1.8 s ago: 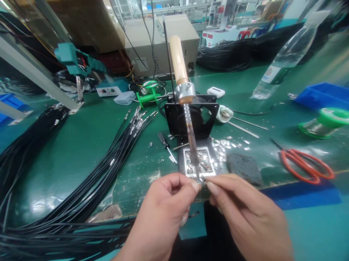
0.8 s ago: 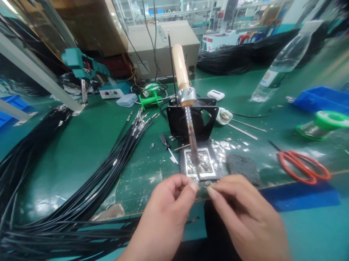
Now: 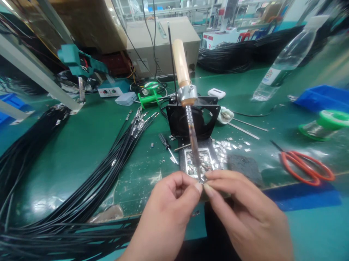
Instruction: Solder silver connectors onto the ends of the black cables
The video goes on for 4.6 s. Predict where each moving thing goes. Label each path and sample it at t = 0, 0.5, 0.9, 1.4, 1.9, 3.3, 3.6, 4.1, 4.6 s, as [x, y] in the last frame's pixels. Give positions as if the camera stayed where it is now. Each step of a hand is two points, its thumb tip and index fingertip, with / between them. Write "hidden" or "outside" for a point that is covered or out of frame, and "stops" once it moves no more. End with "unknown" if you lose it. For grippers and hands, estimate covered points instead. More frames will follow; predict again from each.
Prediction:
right hand: [211, 188]/[209, 192] [211, 187]/[208, 192] [211, 186]/[208, 191] [212, 187]/[209, 193] [201, 171]/[206, 184] [204, 178]/[208, 188] [205, 178]/[211, 189] [204, 174]/[208, 183] [205, 172]/[208, 181]

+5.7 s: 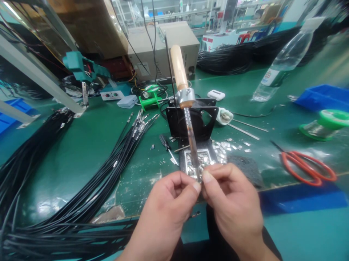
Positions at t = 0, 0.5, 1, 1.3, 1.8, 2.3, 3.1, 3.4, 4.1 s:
black cable with metal end: [198, 182] [198, 183] [198, 186] [197, 185] [198, 184] [198, 184] [198, 184] [198, 187] [202, 214]
small silver connector shell: [201, 178] [200, 179] [201, 182] [201, 181] [200, 180] [201, 180] [200, 181] [202, 183] [207, 213]
left hand: [205, 182]/[198, 195] [204, 182]/[196, 196] [204, 183]/[198, 198] [204, 182]/[201, 197] [207, 186]/[201, 195] [207, 185]/[202, 196] [205, 183]/[202, 197] [204, 187]/[202, 201] [201, 211]/[205, 222]
right hand: [204, 172]/[208, 182] [204, 173]/[209, 183] [204, 174]/[208, 185] [203, 174]/[207, 184] [203, 173]/[206, 180] [203, 174]/[206, 181] [203, 173]/[206, 181] [203, 176]/[208, 185] [211, 209]/[219, 216]

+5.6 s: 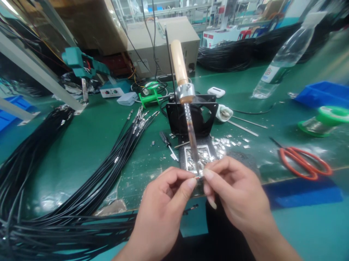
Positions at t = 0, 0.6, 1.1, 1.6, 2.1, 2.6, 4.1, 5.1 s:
black cable with metal end: [195, 178] [196, 177] [195, 184] [197, 201] [202, 204] [202, 201] [199, 180] [199, 179]
small silver connector shell: [201, 175] [201, 174] [201, 181] [204, 201] [206, 203] [205, 200] [203, 174] [202, 174]
left hand: [197, 176]/[199, 182] [197, 177]/[199, 182] [198, 182]/[197, 188] [195, 202]/[199, 201] [189, 210]/[205, 214] [191, 208]/[206, 212] [199, 182]/[198, 183] [199, 184]/[198, 187]
right hand: [204, 169]/[209, 179] [203, 170]/[210, 180] [205, 175]/[211, 185] [209, 197]/[218, 211] [208, 198]/[216, 211] [206, 195]/[216, 208] [204, 167]/[211, 177] [204, 169]/[211, 178]

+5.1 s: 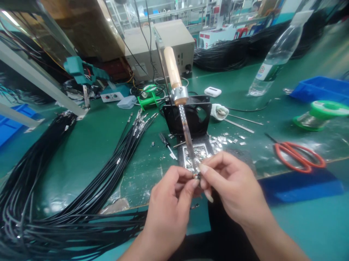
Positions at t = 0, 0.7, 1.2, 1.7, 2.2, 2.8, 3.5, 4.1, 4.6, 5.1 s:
black cable with metal end: [195, 176] [199, 195] [197, 187] [195, 175] stops
small silver connector shell: [198, 171] [202, 193] [202, 188] [198, 176] stops
left hand: [196, 181]/[195, 183] [191, 203]/[204, 203] [194, 190]/[193, 189] [193, 175]/[192, 177] [190, 173]/[189, 174] stops
right hand: [199, 166]/[206, 174] [205, 193]/[215, 203] [204, 187]/[215, 194] [199, 179]/[210, 189] stops

